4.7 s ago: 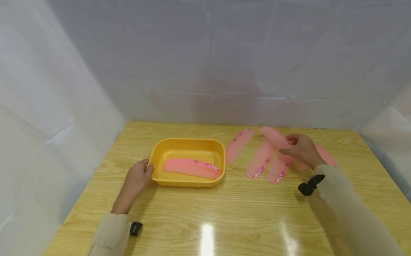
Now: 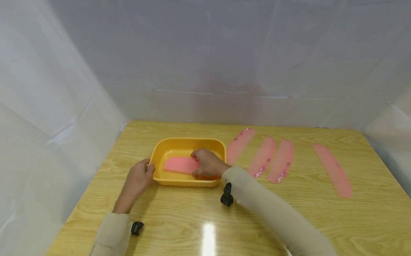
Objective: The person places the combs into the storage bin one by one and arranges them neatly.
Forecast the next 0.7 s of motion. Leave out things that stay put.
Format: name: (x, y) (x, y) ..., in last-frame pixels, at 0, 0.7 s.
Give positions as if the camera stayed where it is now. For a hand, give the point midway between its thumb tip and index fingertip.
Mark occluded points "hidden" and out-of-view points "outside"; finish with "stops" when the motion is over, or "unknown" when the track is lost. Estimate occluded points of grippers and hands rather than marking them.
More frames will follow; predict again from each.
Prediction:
right hand: (187, 164) (197, 149)

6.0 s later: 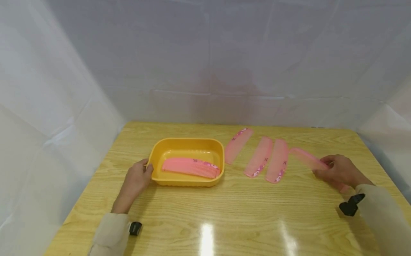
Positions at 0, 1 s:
pink plastic comb: (323, 166) (293, 152)
right hand: (307, 166) (283, 153)

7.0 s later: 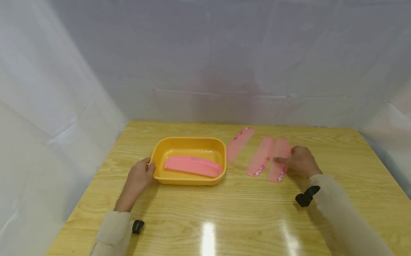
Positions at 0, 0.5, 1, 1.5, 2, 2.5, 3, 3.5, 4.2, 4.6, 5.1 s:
pink comb with flower print: (281, 159) (282, 159) (290, 161) (296, 163) (300, 164) (301, 164) (301, 165) (302, 166) stops
right hand: (276, 159) (275, 162) (281, 160) (286, 161) (291, 162) (289, 163) (288, 163) (289, 162) (292, 163) stops

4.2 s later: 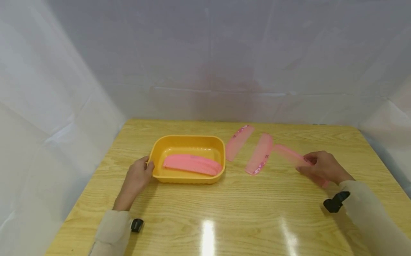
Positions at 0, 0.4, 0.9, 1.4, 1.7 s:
pink comb with flower print: (303, 162) (303, 162) (303, 162) (302, 156) (294, 150)
right hand: (292, 161) (291, 162) (292, 162) (291, 155) (284, 150)

